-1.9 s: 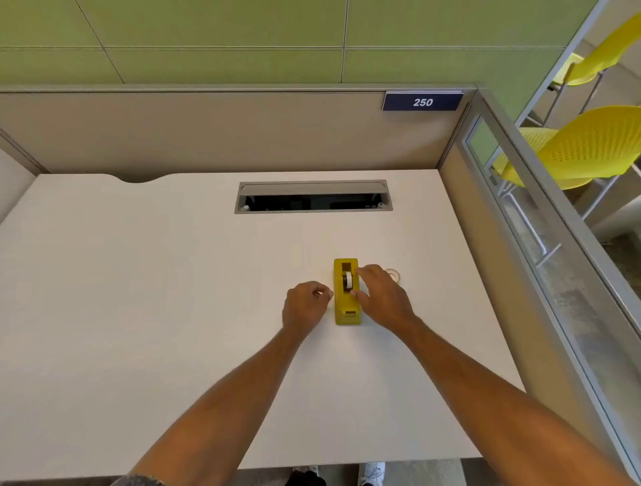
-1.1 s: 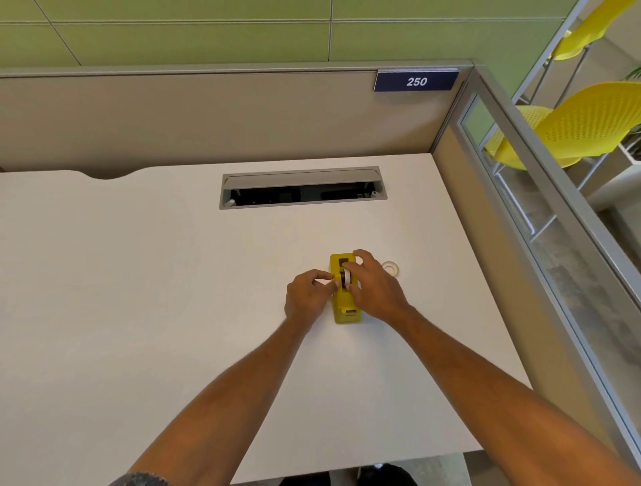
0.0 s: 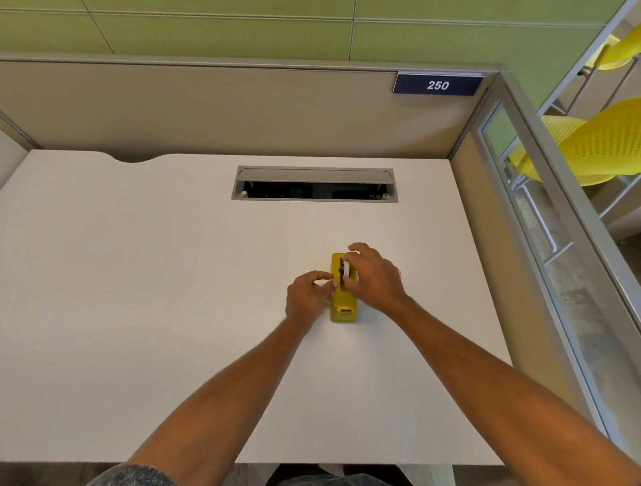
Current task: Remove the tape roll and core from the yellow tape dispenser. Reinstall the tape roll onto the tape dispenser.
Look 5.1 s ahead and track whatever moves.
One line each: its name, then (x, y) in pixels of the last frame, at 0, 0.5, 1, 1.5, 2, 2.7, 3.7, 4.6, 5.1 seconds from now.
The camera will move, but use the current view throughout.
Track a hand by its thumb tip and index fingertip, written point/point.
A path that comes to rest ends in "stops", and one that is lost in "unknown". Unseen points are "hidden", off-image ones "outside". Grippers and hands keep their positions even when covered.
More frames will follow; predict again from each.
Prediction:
white tape roll: (347, 269) (346, 269) (344, 272) (339, 277) (320, 270) (254, 288) stops
beige tape roll: (394, 273) (394, 273) (394, 273) (394, 273) (394, 273) (394, 273) (394, 273) (400, 273) (400, 259)
black tape core: (342, 269) (342, 271) (343, 274) (344, 277) (340, 275) (346, 271) (415, 269) (436, 282) (422, 264)
left hand: (334, 278)/(332, 277) (338, 271)/(340, 265) (339, 275)/(342, 272) (334, 275)/(342, 274) (323, 274)/(317, 265) (259, 296)/(255, 282) (367, 262)/(366, 252) (400, 279)/(399, 262) (401, 269)/(398, 248)
right hand: (345, 277)/(348, 261) (342, 276)/(342, 263) (347, 284)/(349, 267) (347, 281)/(345, 269) (347, 279)/(345, 266) (354, 276)/(352, 264) (420, 276)/(421, 264) (438, 291)/(440, 280) (427, 273)/(428, 258)

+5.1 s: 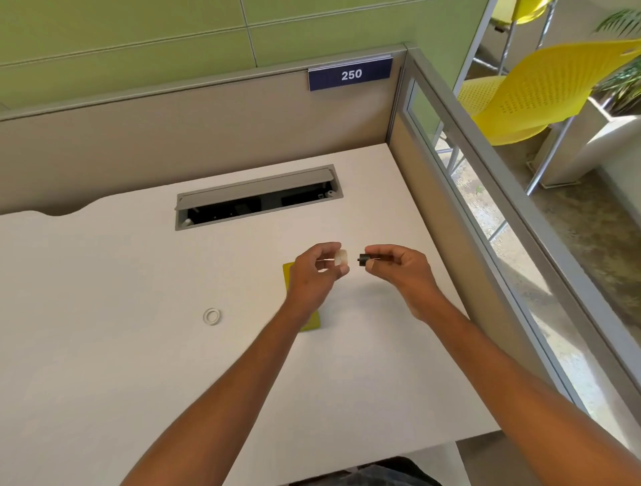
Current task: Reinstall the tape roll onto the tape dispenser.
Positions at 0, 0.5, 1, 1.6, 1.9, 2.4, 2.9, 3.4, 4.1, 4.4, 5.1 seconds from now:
beige tape roll: (342, 259) (308, 268) (293, 273) (292, 276) (290, 275) (295, 274) (297, 276) (296, 278) stops
black tape core: (363, 260) (318, 267) (301, 270) (289, 275) (290, 275) (291, 273) (293, 275) (293, 278) hidden hidden hidden
left hand: (344, 268)/(338, 248) (314, 280)/(307, 256) (299, 284)/(291, 261) (296, 285)/(290, 266) (287, 280)/(293, 265) (280, 279)/(279, 266) (285, 285)/(289, 273) stops
right hand: (369, 266)/(369, 251) (324, 272)/(319, 256) (305, 277)/(303, 261) (301, 293)/(292, 263) (296, 285)/(287, 268) (299, 284)/(294, 265) (303, 286)/(298, 270) (300, 290)/(297, 274) (297, 288)/(296, 272) (297, 291)/(294, 273) (299, 294)/(297, 273)

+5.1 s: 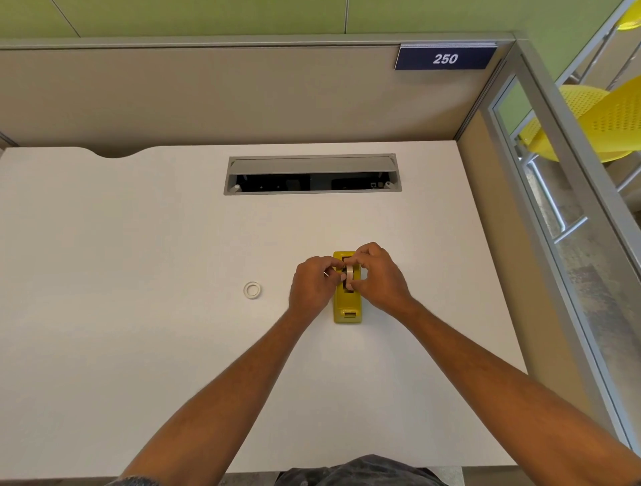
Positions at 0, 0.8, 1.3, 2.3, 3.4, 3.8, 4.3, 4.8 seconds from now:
left hand: (335, 274)/(340, 266) (344, 275)/(342, 272) (347, 266)/(348, 265) stops
right hand: (347, 286)/(347, 264) (344, 287)/(347, 265) (345, 276)/(354, 280) (347, 275)/(353, 282) (350, 274)/(354, 282) (348, 271)/(354, 281) stops

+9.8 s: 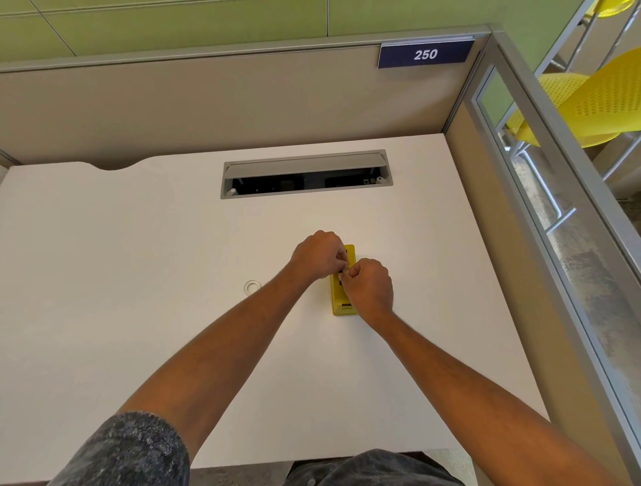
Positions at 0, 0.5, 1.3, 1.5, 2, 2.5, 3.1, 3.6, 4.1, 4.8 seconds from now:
beige tape roll: (347, 269) (346, 268) (345, 265) (344, 262) (344, 261) (343, 260) (345, 263) (339, 263) (343, 256) (348, 257)
left hand: (344, 266)/(343, 264) (345, 265)/(343, 262) (325, 262)/(339, 257) (318, 265)/(336, 254) (311, 269)/(332, 254) (321, 268)/(334, 260) (323, 273)/(334, 261) (333, 275)/(337, 261) (341, 267)/(338, 255) (340, 266)/(344, 252)
right hand: (345, 269)/(350, 282) (343, 269)/(349, 280) (345, 270)/(348, 281) (345, 267)/(348, 277) (345, 265)/(349, 273) (345, 269)/(348, 273) (343, 273)/(350, 274) (348, 271)/(350, 263) (354, 261)/(356, 252) (360, 263)/(354, 245)

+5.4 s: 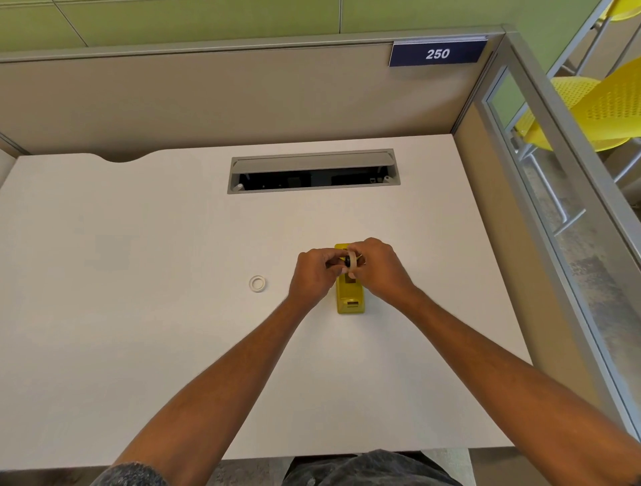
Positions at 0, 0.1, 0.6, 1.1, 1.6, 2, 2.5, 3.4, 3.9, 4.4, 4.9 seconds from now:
left hand: (339, 270)/(349, 256) (336, 271)/(348, 257) (333, 267)/(335, 257) (336, 265)/(340, 258) (348, 263)/(347, 255) (350, 265)/(345, 254) (347, 266)/(346, 255) (349, 256)/(345, 257) (348, 251)/(345, 255) (350, 259)/(348, 256) (347, 259)/(344, 259)

